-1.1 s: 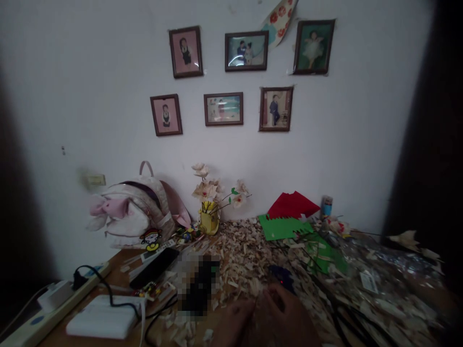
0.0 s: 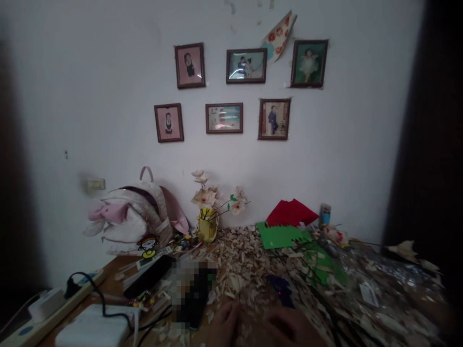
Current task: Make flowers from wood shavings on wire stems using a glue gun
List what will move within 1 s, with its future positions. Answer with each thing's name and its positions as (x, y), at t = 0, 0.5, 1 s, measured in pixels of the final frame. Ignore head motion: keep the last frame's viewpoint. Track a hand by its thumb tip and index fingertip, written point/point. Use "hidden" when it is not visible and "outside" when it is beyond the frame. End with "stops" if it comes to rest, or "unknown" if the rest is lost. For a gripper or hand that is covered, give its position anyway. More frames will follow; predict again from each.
right hand: (266, 323)/(263, 327) (314, 310)/(313, 320) (308, 301)/(302, 309)

